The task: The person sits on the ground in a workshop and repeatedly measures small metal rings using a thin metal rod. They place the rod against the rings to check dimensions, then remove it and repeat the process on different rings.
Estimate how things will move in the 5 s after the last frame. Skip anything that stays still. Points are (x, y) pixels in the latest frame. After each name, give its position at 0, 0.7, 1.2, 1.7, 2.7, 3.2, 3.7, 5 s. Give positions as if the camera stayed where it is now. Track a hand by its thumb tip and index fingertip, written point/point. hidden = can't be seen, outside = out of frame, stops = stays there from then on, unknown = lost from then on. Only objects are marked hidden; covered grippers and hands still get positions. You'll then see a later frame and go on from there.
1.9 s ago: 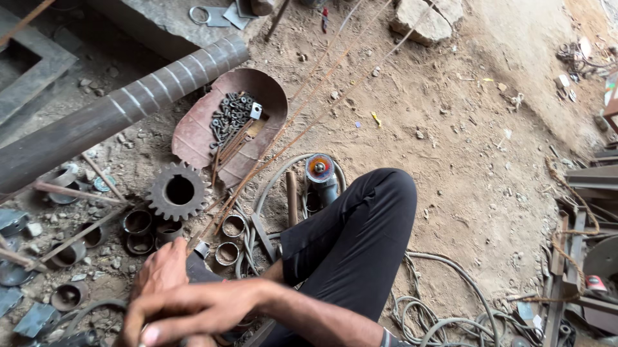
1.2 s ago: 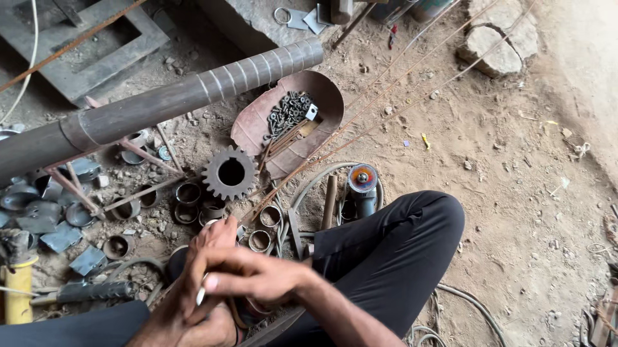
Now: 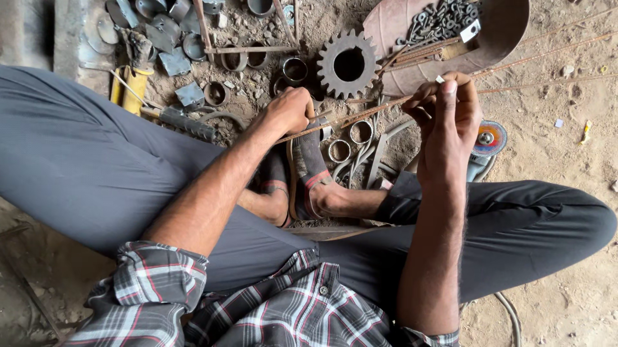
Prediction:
small white chalk stick: (440, 80) (436, 77) (434, 77) (458, 74) (498, 69) (490, 82) (477, 85) (484, 80)
short rusty metal rod: (320, 115) hidden hidden hidden (328, 86) hidden hidden (333, 127)
long thin rusty metal rod: (406, 99) (406, 99) (406, 99) (406, 99) (406, 99) (406, 99) (406, 99) (432, 104)
left hand: (300, 121)/(307, 119) (317, 130)/(316, 122) (313, 123)/(315, 119) (311, 123)/(314, 119) (310, 94)/(319, 89) (407, 39)/(403, 41) (399, 41)/(397, 46) (321, 131)/(321, 124)
right hand: (452, 81)/(441, 82) (447, 77)/(437, 81) (445, 78)/(433, 84) (468, 78)/(458, 80) (508, 78)/(494, 78) (498, 86)/(484, 90) (486, 90)/(472, 94) (492, 87)/(483, 89)

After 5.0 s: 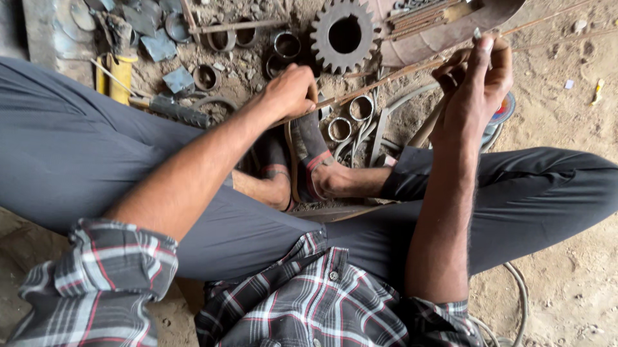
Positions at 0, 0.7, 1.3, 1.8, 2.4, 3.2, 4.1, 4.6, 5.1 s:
small white chalk stick: (477, 34) (463, 27) (463, 24) (450, 27) (436, 29) (372, 47) (297, 127) stops
long thin rusty metal rod: (425, 65) (414, 63) (408, 63) (392, 66) (390, 67) (361, 77) (351, 78) (348, 80) (353, 78)
left hand: (311, 108)/(312, 101) (310, 105)/(309, 96) (312, 106)/(307, 93) (316, 107)/(314, 92) (315, 104)/(313, 91) (318, 101)/(316, 91) (315, 100)/(314, 89) (318, 97)/(310, 86) (317, 96)/(310, 86)
right hand: (486, 40)/(476, 44) (473, 34)/(462, 39) (471, 30)/(461, 33) (454, 31)/(442, 40) (446, 36)/(438, 40) (381, 51)/(380, 62) (279, 123)/(277, 115) stops

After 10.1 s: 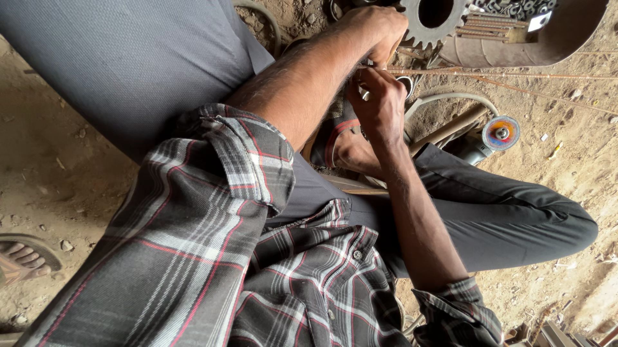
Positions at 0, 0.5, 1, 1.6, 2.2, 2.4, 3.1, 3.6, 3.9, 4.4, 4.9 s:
small white chalk stick: (365, 94) (374, 90) (369, 86) (368, 84) (368, 82) (370, 83) hidden hidden hidden hidden hidden
right hand: (352, 84)/(356, 75) (359, 77)/(359, 70) (357, 74)/(360, 71) (356, 73)/(361, 75) (357, 70)/(362, 73) (358, 67)/(361, 71) (359, 68)/(360, 73) (358, 67)/(362, 73) (361, 65)/(362, 66) (359, 65)/(361, 63) (357, 69)/(361, 69)

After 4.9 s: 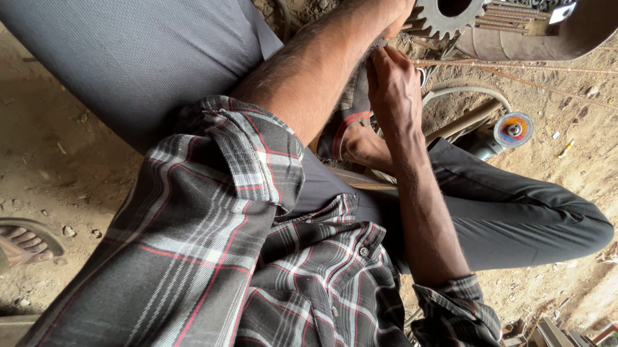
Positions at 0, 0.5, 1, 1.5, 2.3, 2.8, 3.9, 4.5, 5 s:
small white chalk stick: hidden hidden hidden hidden (617, 166) hidden hidden (574, 225) (612, 171)
short rusty metal rod: hidden hidden hidden hidden outside hidden hidden (445, 28) (460, 20)
long thin rusty metal rod: (467, 64) (467, 67) (469, 68) (485, 83) stops
left hand: (389, 47)/(390, 32) (388, 44)/(389, 29) (386, 40)/(386, 25) (421, 26)/(420, 27) outside (424, 61)/(422, 62) (398, 63)/(407, 43) (410, 25)/(425, 12) (431, 21)/(441, 5)
right hand: (369, 61)/(373, 61) (370, 63)/(374, 69) (371, 71)/(372, 68) (521, 135)/(521, 120) outside (551, 253)/(542, 256) (544, 237)/(533, 234) (569, 228)/(565, 228) (615, 178)/(614, 177)

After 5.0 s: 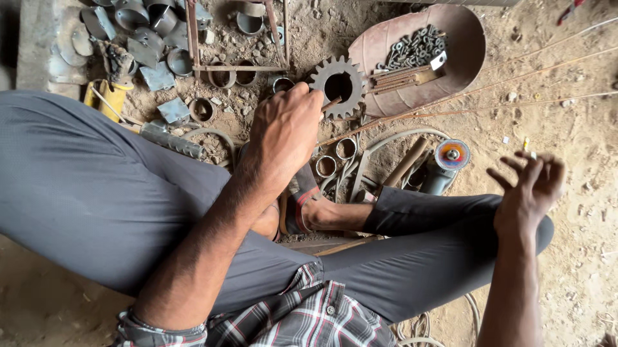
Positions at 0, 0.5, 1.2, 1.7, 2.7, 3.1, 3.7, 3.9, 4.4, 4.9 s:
small white chalk stick: (533, 155) (510, 173) (478, 199) (472, 117) (368, 147) (368, 150) (366, 148) (365, 147) (365, 148) (372, 125)
short rusty metal rod: (328, 105) hidden hidden hidden (343, 154) (342, 154) (342, 150) (342, 150) (341, 150) (341, 141)
long thin rusty metal rod: (413, 111) (413, 111) (413, 111) (413, 111) (416, 126) (417, 125) (416, 122) (415, 122) (415, 121) (414, 111)
left hand: (308, 113)/(309, 102) (302, 121)/(301, 126) (318, 140)/(318, 135) (311, 138)/(308, 141) (305, 180)/(298, 182) (306, 182)/(300, 184) (308, 182)/(302, 184) (306, 180)/(300, 181) stops
right hand: (537, 161)/(538, 160) (501, 179)/(501, 174) (479, 199)/(474, 196) (470, 122)/(469, 119) (371, 149)/(369, 148) (370, 147)/(367, 145) (366, 149)/(365, 146) (366, 149)/(365, 145) (365, 150)/(365, 147) (378, 126)/(375, 128)

